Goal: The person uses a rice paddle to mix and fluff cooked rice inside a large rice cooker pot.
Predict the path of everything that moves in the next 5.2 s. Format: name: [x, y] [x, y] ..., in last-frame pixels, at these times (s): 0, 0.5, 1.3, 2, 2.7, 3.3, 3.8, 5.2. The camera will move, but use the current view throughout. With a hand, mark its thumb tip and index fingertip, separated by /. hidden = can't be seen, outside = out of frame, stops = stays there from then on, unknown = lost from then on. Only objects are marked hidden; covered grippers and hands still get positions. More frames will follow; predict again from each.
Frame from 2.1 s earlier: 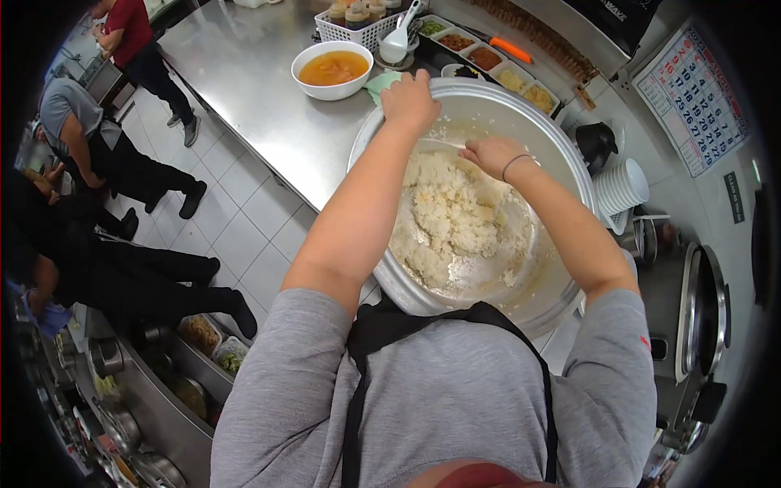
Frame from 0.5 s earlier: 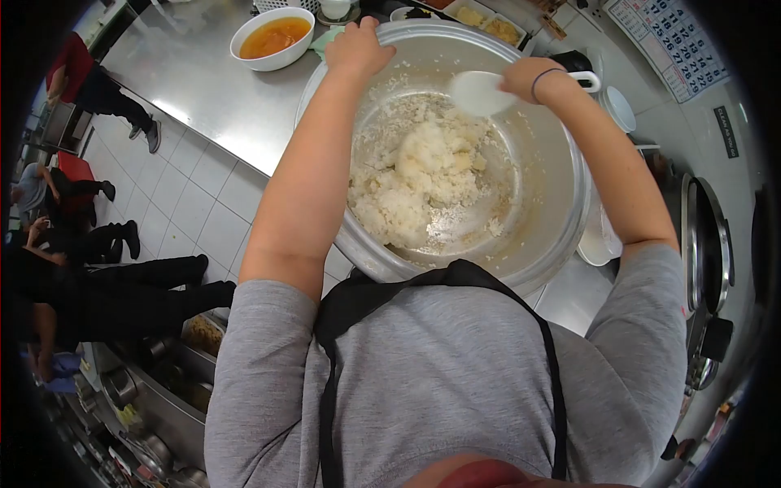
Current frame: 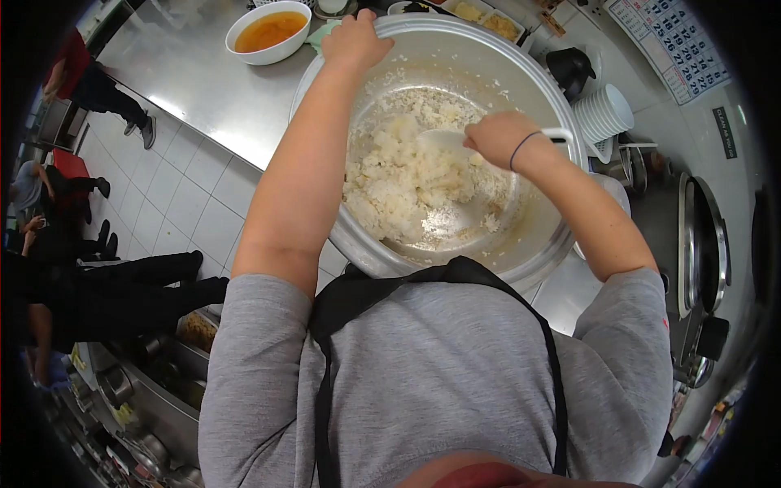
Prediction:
white plastic rice paddle: [473, 140] [483, 161] [452, 75] [436, 147] [404, 111] [402, 121] [392, 149] [432, 151]
right hand: [478, 142]/[490, 143] [479, 163]/[496, 162] [447, 85]/[460, 85] [431, 152]/[443, 148] [399, 111]/[409, 107] [400, 121]/[410, 120] [391, 151]/[409, 152] [482, 164]/[462, 152]

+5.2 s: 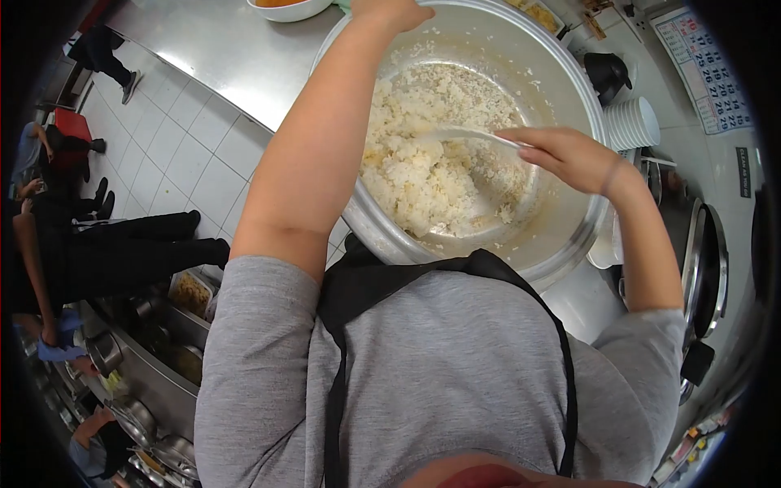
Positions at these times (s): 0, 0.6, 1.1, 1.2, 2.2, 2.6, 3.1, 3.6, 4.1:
white plastic rice paddle: [466, 134] [428, 183] [432, 207] [429, 204] [459, 151] [415, 152] [397, 146] [433, 122] [406, 129]
right hand: [519, 158]/[498, 140] [454, 189]/[440, 180] [460, 216]/[451, 204] [458, 214]/[450, 204] [494, 156]/[482, 147] [442, 164]/[430, 154] [426, 153]/[420, 143] [465, 129]/[459, 119] [427, 137]/[422, 130]

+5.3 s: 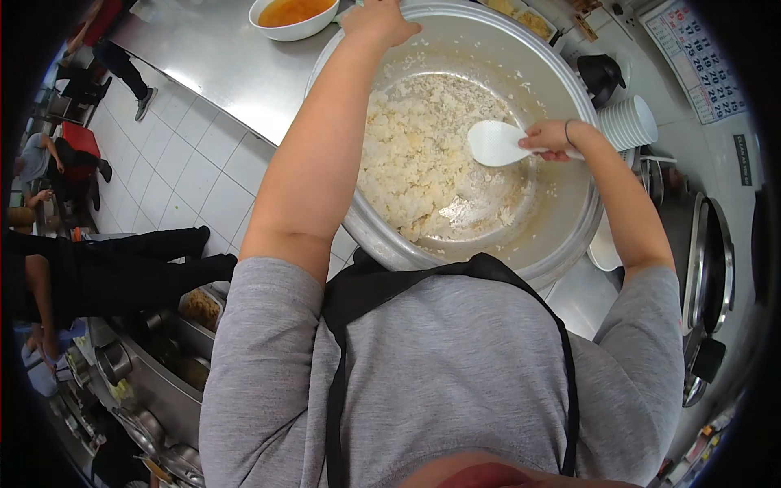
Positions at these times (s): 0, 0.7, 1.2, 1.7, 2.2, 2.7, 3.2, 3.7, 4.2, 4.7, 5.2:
white plastic rice paddle: [512, 144] [469, 87] [467, 57] [446, 124] [475, 75] [516, 89] [447, 75] [433, 98] [432, 65] [408, 73] [441, 113]
right hand: [521, 145]/[537, 154] [487, 95]/[494, 98] [479, 77]/[487, 78] [463, 130]/[476, 131] [501, 100]/[497, 81] [529, 107]/[526, 101] [475, 90]/[465, 76] [462, 108]/[450, 98] [439, 57]/[449, 59] [391, 69]/[420, 69] [439, 117]/[451, 112]

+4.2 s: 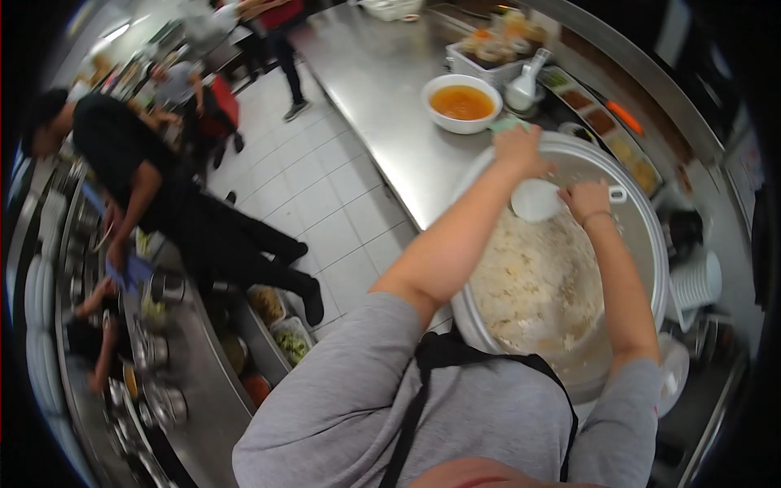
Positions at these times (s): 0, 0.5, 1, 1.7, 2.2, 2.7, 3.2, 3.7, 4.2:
white plastic rice paddle: [555, 199] [536, 202] [550, 243] [606, 224] [519, 240] [582, 233] [570, 273] [578, 261] [533, 342]
right hand: [562, 194]/[569, 197] [525, 194]/[546, 200] [547, 246]/[557, 245] [614, 224]/[621, 223] [520, 242]/[533, 235] [582, 233]/[595, 228] [609, 293]/[607, 271] [638, 189]/[618, 201] [575, 303]/[558, 319]

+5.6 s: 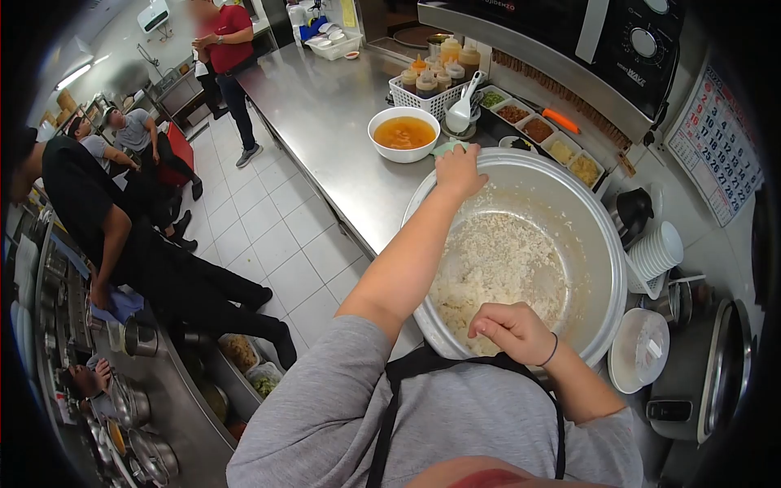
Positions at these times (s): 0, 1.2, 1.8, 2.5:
white plastic rice paddle: hidden [524, 272] [529, 272] [530, 292]
left hand: [486, 179]/[475, 147] [522, 197]/[528, 187] [538, 244]/[539, 235] [526, 262]/[529, 254]
right hand: [483, 316]/[479, 328] [545, 183]/[532, 203] [554, 183]/[542, 193] [568, 251]/[562, 244]

